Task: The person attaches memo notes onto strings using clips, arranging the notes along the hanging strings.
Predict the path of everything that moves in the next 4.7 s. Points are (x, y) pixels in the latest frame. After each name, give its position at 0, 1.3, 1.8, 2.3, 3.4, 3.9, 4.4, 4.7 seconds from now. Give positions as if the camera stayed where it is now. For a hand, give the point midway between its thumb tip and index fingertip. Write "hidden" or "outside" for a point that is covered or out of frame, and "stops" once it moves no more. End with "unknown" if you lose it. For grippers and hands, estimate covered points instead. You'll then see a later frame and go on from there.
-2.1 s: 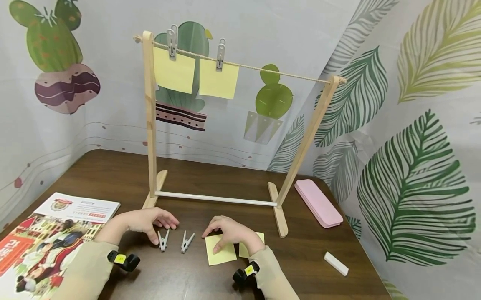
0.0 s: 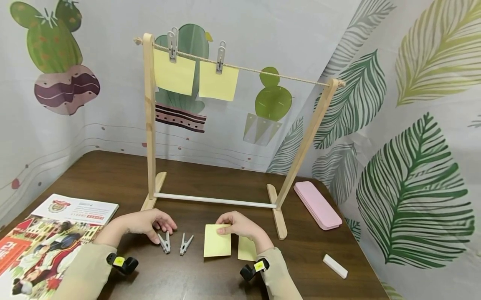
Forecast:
yellow memo note: (217, 241) (216, 239) (216, 237) (216, 233) (222, 218) (226, 208) (234, 188) (240, 168)
gray clothespin clip: (165, 243) (171, 214) (172, 213) (174, 213) (183, 192) (198, 179) (218, 146) (224, 133)
left hand: (168, 238) (174, 206) (175, 207) (177, 208) (184, 188) (202, 174) (221, 144) (229, 128)
right hand: (217, 231) (218, 231) (219, 228) (220, 226) (229, 212) (233, 203) (242, 184) (249, 164)

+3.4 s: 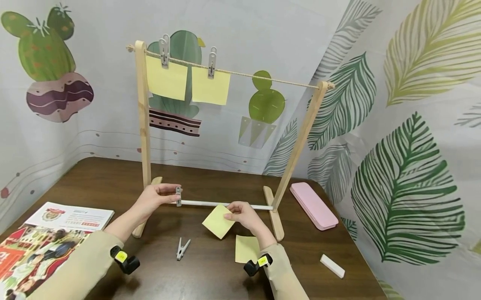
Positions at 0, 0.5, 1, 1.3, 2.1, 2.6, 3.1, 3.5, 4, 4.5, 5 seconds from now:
yellow memo note: (219, 222) (223, 211) (230, 191) (235, 171) (245, 120) (246, 108) (245, 102) (246, 100) stops
gray clothespin clip: (179, 197) (194, 183) (213, 149) (218, 137) (240, 92) (247, 72) (249, 63) (250, 66) (250, 70) stops
left hand: (180, 192) (197, 178) (215, 148) (223, 132) (246, 83) (254, 62) (256, 55) (256, 57) (256, 61) stops
right hand: (225, 215) (229, 206) (238, 187) (244, 167) (254, 120) (255, 108) (255, 102) (255, 100) stops

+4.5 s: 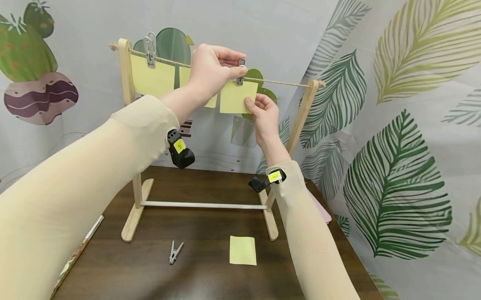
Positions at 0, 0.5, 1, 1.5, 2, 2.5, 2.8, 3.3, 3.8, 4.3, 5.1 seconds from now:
left hand: (247, 62) (246, 64) (246, 62) (245, 61) (243, 63) (239, 57) (226, 68) (217, 104) (205, 150) (192, 190) (180, 215)
right hand: (248, 97) (247, 96) (247, 96) (247, 97) (247, 98) (248, 101) (251, 107) (255, 128) (251, 161) (243, 194) (239, 216)

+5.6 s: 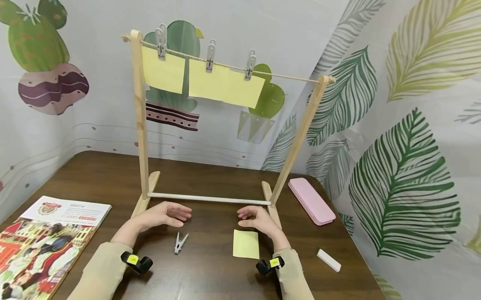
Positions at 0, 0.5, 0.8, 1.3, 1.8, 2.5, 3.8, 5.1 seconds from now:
yellow memo note: (246, 244) (246, 244) (246, 245) (245, 244) (244, 248) (241, 246) (240, 242) (240, 236)
gray clothespin clip: (180, 243) (180, 243) (180, 243) (180, 243) (180, 243) (180, 243) (182, 242) (184, 206)
left hand: (187, 219) (185, 223) (185, 224) (184, 225) (185, 232) (185, 238) (183, 237) (185, 200)
right hand: (239, 218) (237, 230) (235, 234) (239, 237) (240, 239) (239, 236) (242, 231) (242, 227)

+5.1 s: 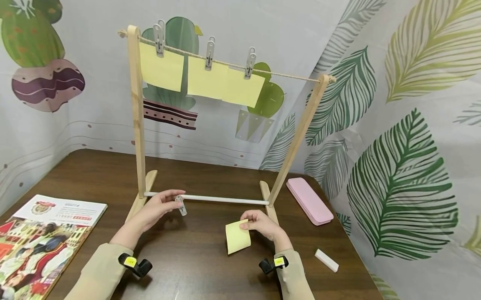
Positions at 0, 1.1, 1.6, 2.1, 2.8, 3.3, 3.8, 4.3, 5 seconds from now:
yellow memo note: (238, 237) (237, 236) (239, 231) (243, 215) (256, 183) (262, 159) (267, 132) (276, 108) (279, 97)
gray clothespin clip: (181, 206) (184, 208) (189, 206) (200, 195) (228, 164) (247, 135) (264, 111) (278, 94) (295, 65)
left hand: (183, 199) (185, 202) (191, 201) (202, 191) (232, 160) (252, 132) (270, 107) (283, 89) (304, 58)
right hand: (240, 227) (241, 227) (244, 223) (248, 208) (262, 176) (270, 149) (278, 123) (290, 94) (293, 84)

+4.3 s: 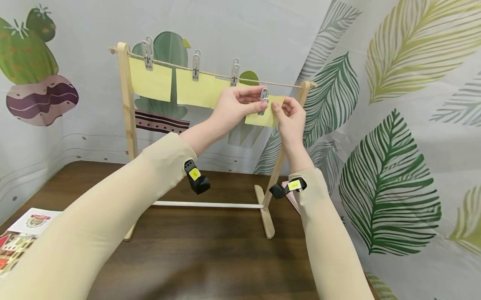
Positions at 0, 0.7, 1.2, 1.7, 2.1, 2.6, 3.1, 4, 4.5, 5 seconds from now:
yellow memo note: (263, 113) (265, 103) stops
gray clothespin clip: (263, 101) (276, 73) (283, 66) (279, 71) (277, 74) (275, 76) (274, 80) stops
left hand: (267, 95) (284, 66) (293, 58) (288, 62) (285, 63) (283, 65) (281, 69) (278, 71) (276, 71) (267, 80)

